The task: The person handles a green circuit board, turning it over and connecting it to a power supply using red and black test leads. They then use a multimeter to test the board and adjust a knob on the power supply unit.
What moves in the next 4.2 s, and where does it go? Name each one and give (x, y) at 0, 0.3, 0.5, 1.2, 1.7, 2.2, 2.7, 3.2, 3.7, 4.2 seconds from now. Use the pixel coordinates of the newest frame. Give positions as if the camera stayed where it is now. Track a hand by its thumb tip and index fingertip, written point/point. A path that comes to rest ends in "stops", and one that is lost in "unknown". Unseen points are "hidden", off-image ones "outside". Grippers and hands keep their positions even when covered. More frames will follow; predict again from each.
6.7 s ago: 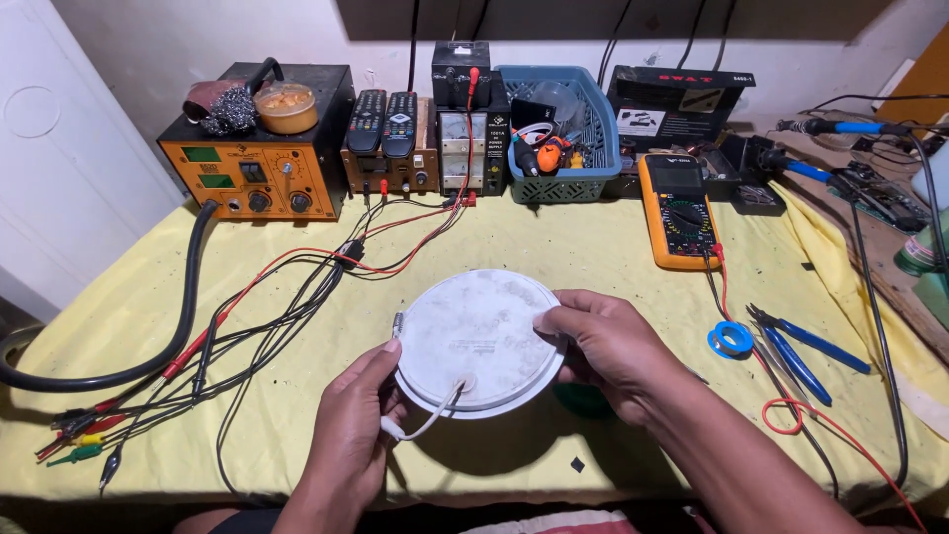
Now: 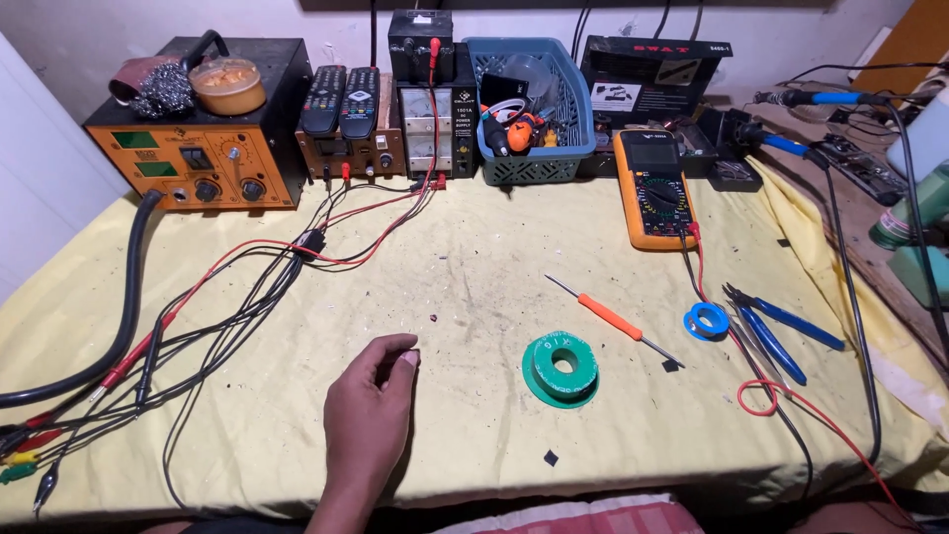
long green circuit board: hidden (762, 399) (577, 400) (484, 319) (477, 295) (471, 296) (471, 295) (475, 295) (449, 296) (443, 296)
tiny dark round component: (433, 317) (433, 317) (433, 317) (433, 317) (433, 317) (433, 317) (433, 317) (442, 292) (450, 269) hidden
left hand: (409, 356)/(420, 347) (426, 358)/(438, 352) (438, 351)/(486, 379) (406, 307)/(421, 322) (416, 310)/(417, 286) (408, 299)/(412, 281) stops

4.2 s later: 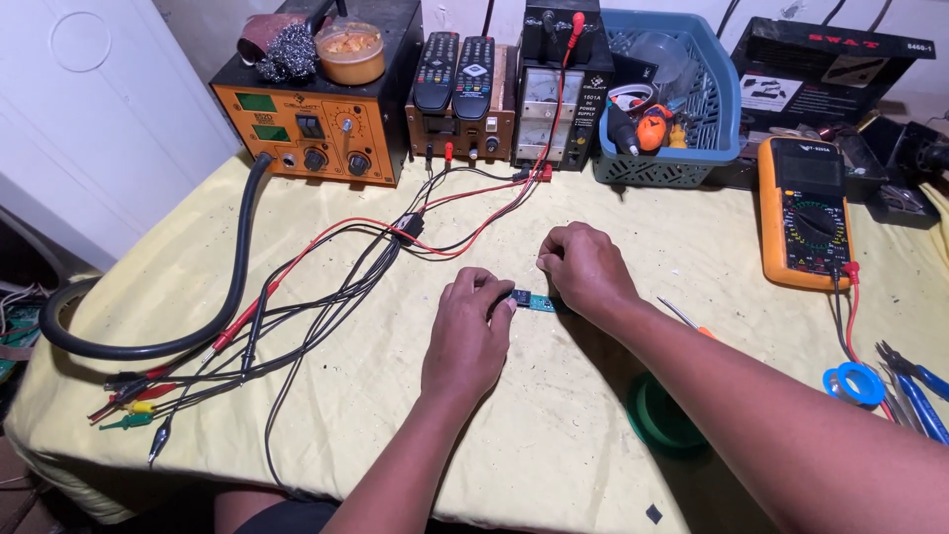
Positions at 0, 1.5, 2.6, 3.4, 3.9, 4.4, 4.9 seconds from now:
long green circuit board: (543, 304) (579, 312) stops
right hand: (547, 260)/(541, 263) (809, 93)/(797, 95) (633, 422)/(653, 361) stops

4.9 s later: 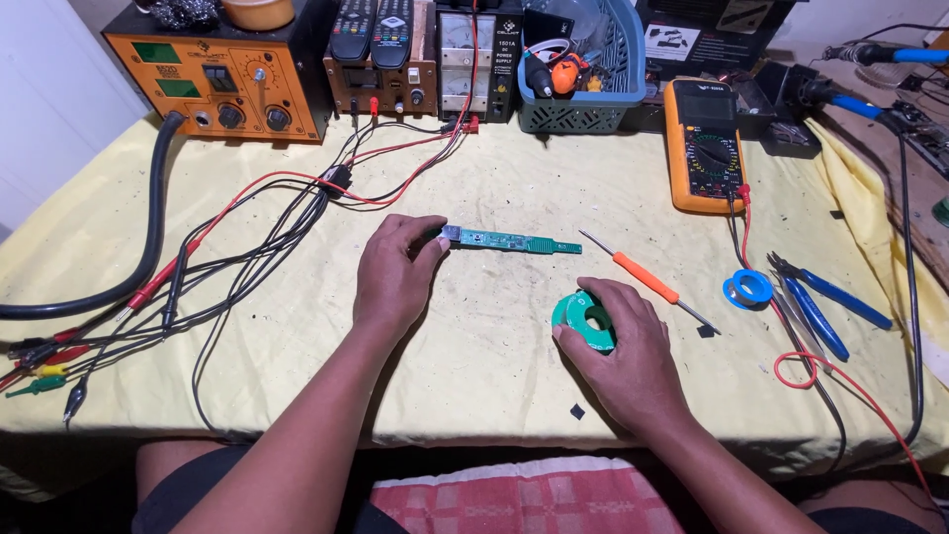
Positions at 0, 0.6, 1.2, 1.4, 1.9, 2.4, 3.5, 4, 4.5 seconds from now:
long green circuit board: (507, 240) (505, 240) (506, 242) (505, 241) (506, 240) (506, 241) (506, 248) (489, 245) (489, 256)
green solder spool: (584, 322) (585, 322) (585, 322) (585, 322) (586, 321) (636, 257) (675, 259) stops
left hand: (441, 242)/(443, 221) (440, 235)/(442, 219) (442, 248)/(443, 221) (441, 250)/(437, 215) (442, 247)/(438, 218) (443, 246)/(440, 223) (436, 245)/(445, 232) (465, 234)/(469, 230) (481, 253)/(481, 240)
right hand: (561, 328)/(580, 279) (558, 327)/(580, 278) (560, 327)/(580, 278) (559, 327)/(579, 278) (559, 328)/(581, 279) (606, 267)/(641, 211) (576, 251)/(573, 244) (546, 297)/(544, 292) (525, 326)/(533, 292)

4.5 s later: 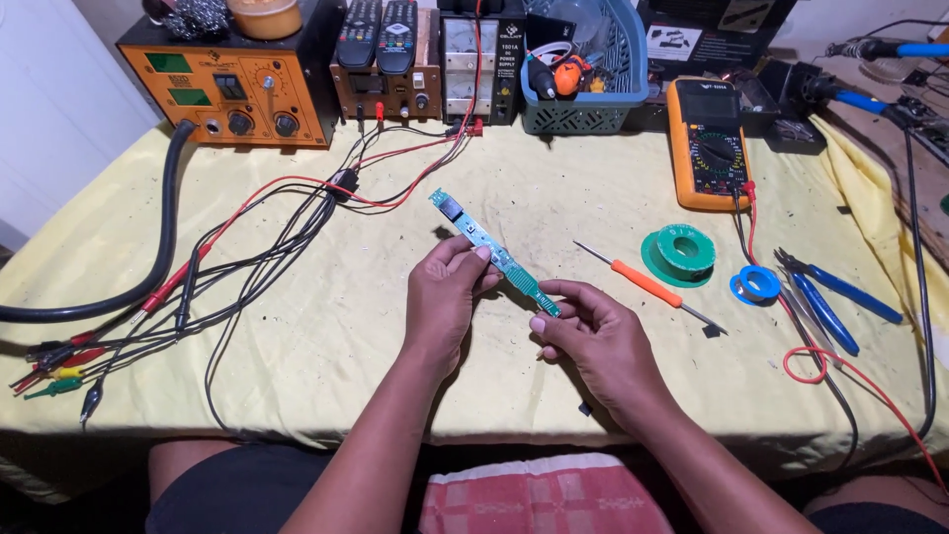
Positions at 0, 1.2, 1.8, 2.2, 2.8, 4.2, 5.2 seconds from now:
long green circuit board: (495, 254) (497, 249) (498, 249) (496, 248) (510, 239) (500, 246) (502, 232)
left hand: (487, 251)/(487, 238) (494, 252)/(490, 239) (493, 251)/(491, 240) (493, 251)/(491, 239) (528, 266)/(531, 253) (532, 274)/(514, 253) (532, 277)/(516, 247)
right hand: (531, 323)/(540, 289) (575, 293)/(546, 288) (577, 296)/(547, 287) (572, 299)/(546, 288) (537, 320)/(542, 295) (553, 308)/(536, 299) (537, 314)/(531, 310)

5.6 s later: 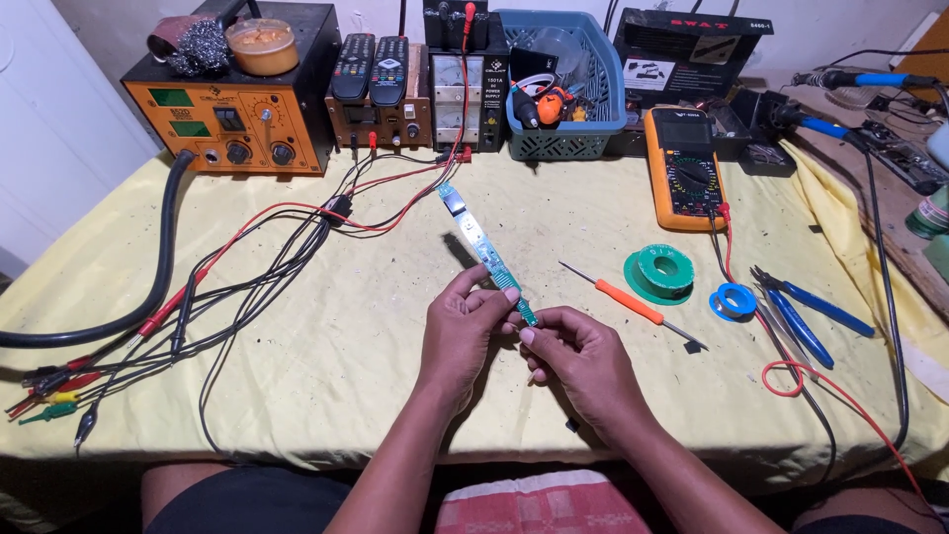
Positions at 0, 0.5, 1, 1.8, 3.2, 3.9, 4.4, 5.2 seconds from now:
right hand: (523, 337)/(518, 327) (521, 337)/(517, 326) (526, 330)/(518, 326) (548, 314)/(520, 324) stops

